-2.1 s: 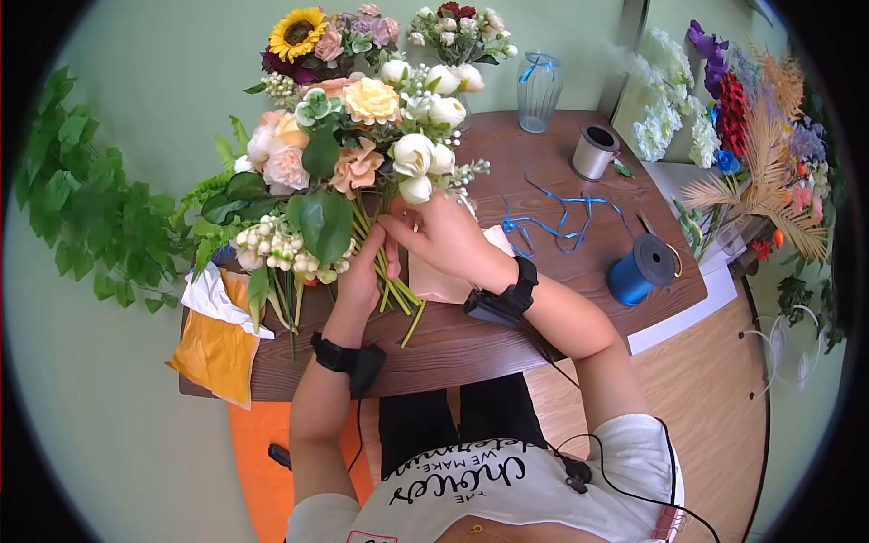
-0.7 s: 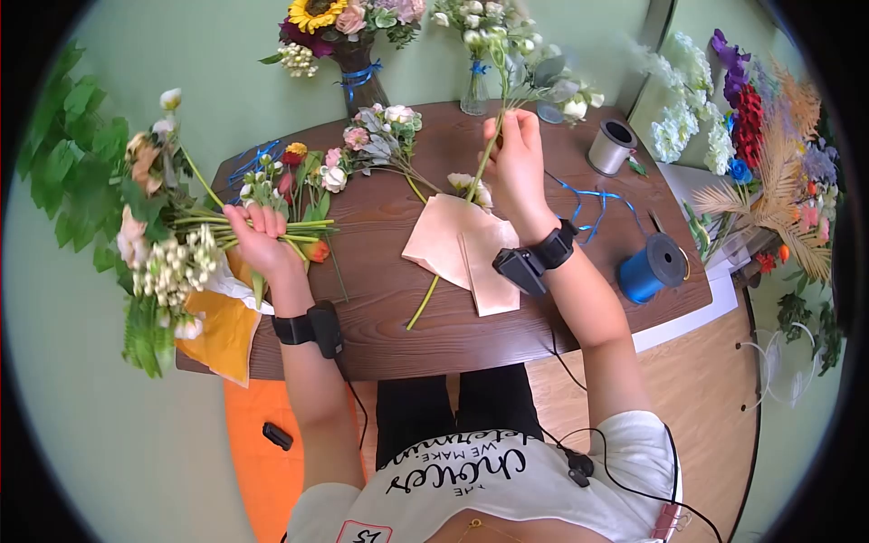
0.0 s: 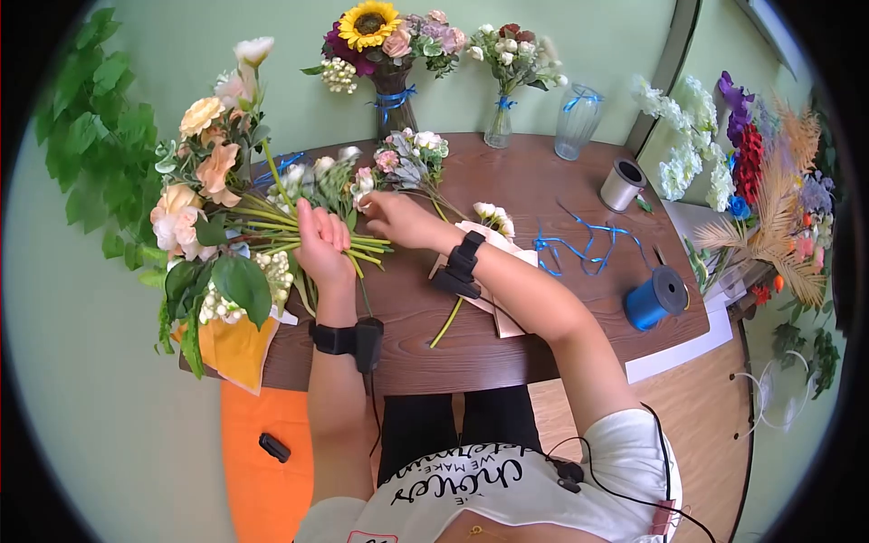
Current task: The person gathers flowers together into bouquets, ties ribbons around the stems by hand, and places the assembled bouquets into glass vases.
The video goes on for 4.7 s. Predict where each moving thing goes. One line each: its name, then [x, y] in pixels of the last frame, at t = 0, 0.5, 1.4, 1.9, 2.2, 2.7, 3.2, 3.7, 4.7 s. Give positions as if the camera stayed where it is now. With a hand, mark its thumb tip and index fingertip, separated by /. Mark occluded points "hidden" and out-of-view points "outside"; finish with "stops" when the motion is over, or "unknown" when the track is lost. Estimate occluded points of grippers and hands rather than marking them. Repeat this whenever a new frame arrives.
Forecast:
peach and white bouquet with ferns: [224, 210] [241, 208] [316, 166] [378, 160] [366, 165] [394, 207] [409, 211] [423, 189] [403, 166]
white flower stem with long green stalk: [489, 225] [493, 222] [501, 130] [511, 125] [457, 161] hidden hidden hidden hidden
left hand: [296, 202]/[316, 235] [309, 196]/[323, 230] [373, 196]/[393, 182] [429, 220]/[447, 214] [423, 217]/[428, 232] [411, 256]/[411, 261] [423, 259]/[420, 254] [442, 260]/[435, 245] [437, 243]/[445, 238]
right hand: [373, 223]/[365, 203] [492, 212]/[497, 195] [521, 122]/[521, 114] [518, 114]/[517, 105] [539, 132]/[542, 121] [444, 285]/[426, 246] [427, 282]/[413, 254] [451, 274]/[440, 240] [446, 236]/[452, 195]

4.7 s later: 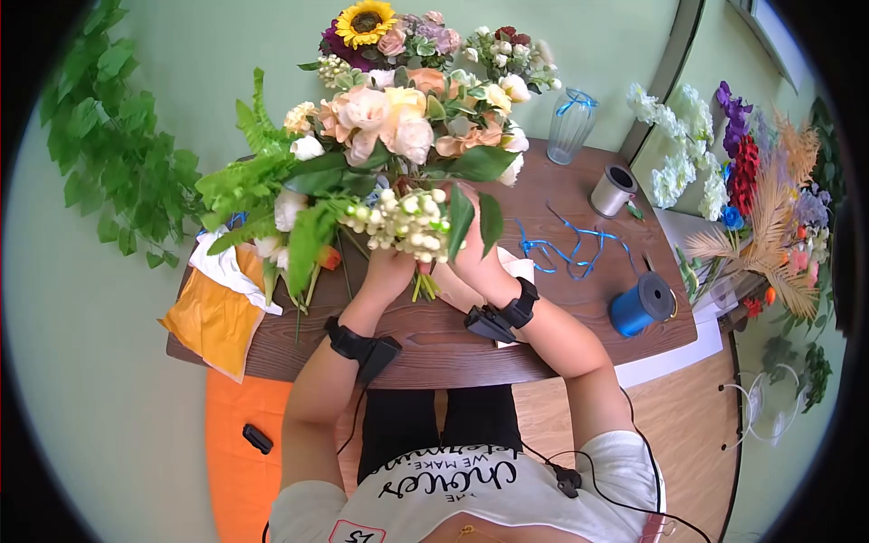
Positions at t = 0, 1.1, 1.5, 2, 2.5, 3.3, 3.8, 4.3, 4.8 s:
peach and white bouquet with ferns: [387, 163] [390, 161] [416, 167] [416, 183] [416, 185] [370, 187] [370, 163] [387, 160] [358, 154]
left hand: [419, 240]/[427, 235] [420, 246]/[434, 235] [429, 253]/[442, 240] [423, 270]/[430, 251] [425, 274]/[428, 250] [393, 231]/[388, 224] [420, 239]/[416, 233] [429, 243]/[426, 226] [413, 263]/[429, 222]
right hand: [425, 232]/[432, 192] [414, 246]/[402, 231] [441, 289]/[412, 270] [439, 305]/[406, 305] [432, 307]/[412, 290] [419, 249]/[415, 223] [384, 282]/[385, 263] [396, 258]/[391, 240] [412, 242]/[406, 237]

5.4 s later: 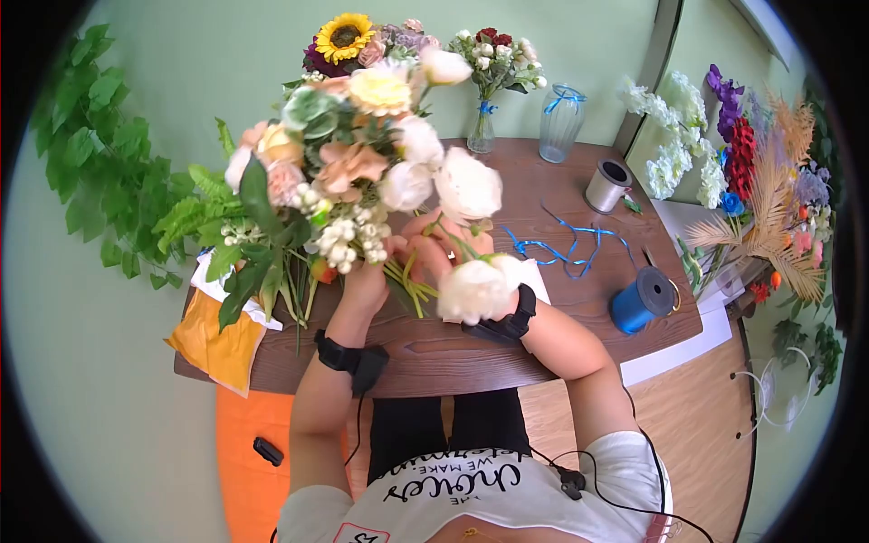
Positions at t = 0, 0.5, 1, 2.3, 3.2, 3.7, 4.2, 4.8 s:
peach and white bouquet with ferns: [339, 170] [332, 181] [327, 201] [387, 235] [418, 264] [420, 286] [436, 202] [450, 161]
left hand: [386, 234]/[401, 233] [388, 244]/[401, 241] [376, 238]/[403, 220] [381, 267]/[400, 261] [387, 275]/[401, 275] [393, 279]/[405, 283] [428, 304]/[435, 310] [441, 266]/[443, 270]
right hand: [413, 253]/[405, 230] [428, 227]/[426, 212] [449, 205]/[436, 185] [448, 281]/[424, 256] [505, 341]/[487, 327] [498, 323]/[483, 313] [420, 271]/[404, 276] [420, 216]/[403, 215]

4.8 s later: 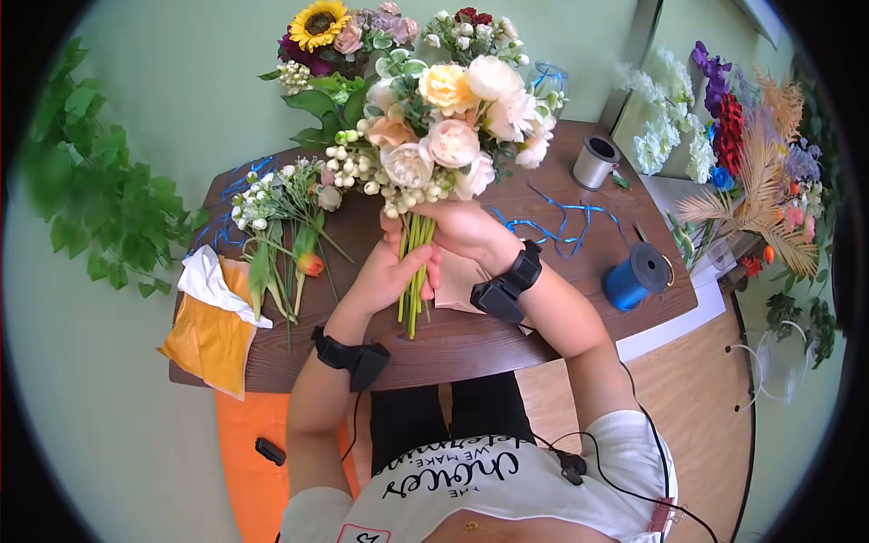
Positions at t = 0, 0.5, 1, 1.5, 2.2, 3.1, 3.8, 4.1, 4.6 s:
peach and white bouquet with ferns: [434, 143] [427, 138] [353, 140] [303, 147] [292, 149] [287, 157] [328, 144] stops
pink flower sprig with gray-green leaves: hidden hidden hidden [371, 165] [375, 144] [377, 165] [390, 175] stops
cream rosebud stem: hidden hidden hidden [398, 155] [398, 155] [407, 143] [412, 149] [413, 151] [446, 125]
left hand: [431, 250]/[433, 254] [423, 239]/[435, 249] [383, 212]/[392, 233] [345, 203]/[355, 226] [348, 201]/[357, 231] [346, 202]/[355, 235] [370, 206]/[372, 230] stops
right hand: [407, 200]/[389, 200] [398, 208]/[407, 222] [391, 221]/[379, 207] [425, 213]/[435, 191] [405, 231]/[413, 225] [421, 240]/[428, 221] [421, 229]/[418, 215] [434, 224]/[436, 204] [432, 187]/[432, 186]

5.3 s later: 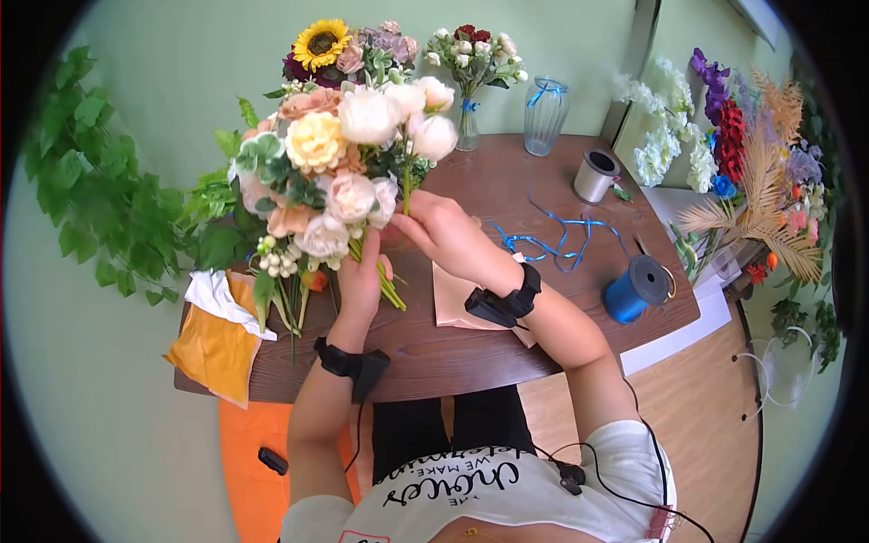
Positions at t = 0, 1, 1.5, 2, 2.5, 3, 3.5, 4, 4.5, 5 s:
peach and white bouquet with ferns: [326, 176] [386, 257] [400, 265] [417, 223] [404, 196] [402, 183] [406, 187] [391, 216] [404, 264] [405, 261]
left hand: [370, 229]/[385, 230] [388, 291]/[388, 298] [399, 294]/[396, 308] [406, 283]/[398, 304] [426, 276]/[411, 306] [417, 269]/[416, 299] [439, 280]/[434, 281] [419, 295]/[420, 275] [393, 308]/[391, 292] [390, 305]/[387, 290]
right hand: [396, 220]/[400, 222] [441, 305]/[430, 283] [418, 284]/[408, 264] [438, 314]/[424, 292] [401, 279]/[385, 255] [384, 263]/[394, 272] [401, 244]/[392, 258] [409, 272]/[402, 278] [390, 268]/[385, 274] [392, 267]/[386, 271]

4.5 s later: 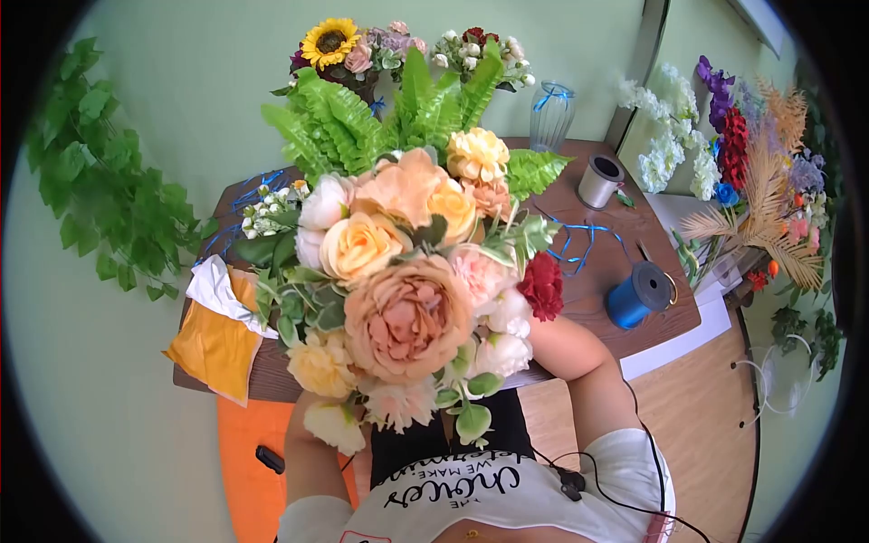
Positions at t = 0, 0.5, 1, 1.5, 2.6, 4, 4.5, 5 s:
peach and white bouquet with ferns: [407, 265] [409, 262] [410, 249] [451, 160] [408, 144] [396, 136] [402, 141] [407, 135]
blue ribbon piece: [563, 258] [563, 258] [563, 258] [563, 258] [563, 258] [563, 258] [527, 250] [475, 234]
left hand: [395, 309]/[393, 293] [392, 306]/[390, 291] [390, 300]/[386, 287] [429, 267]/[418, 262] [410, 246]/[426, 265] stops
right hand: [395, 269]/[389, 275] [397, 268]/[391, 271] [401, 264]/[396, 266] [418, 224]/[401, 223] [396, 232]/[386, 228] [452, 233]/[456, 207] [523, 245]/[526, 231] [484, 230]/[485, 227]

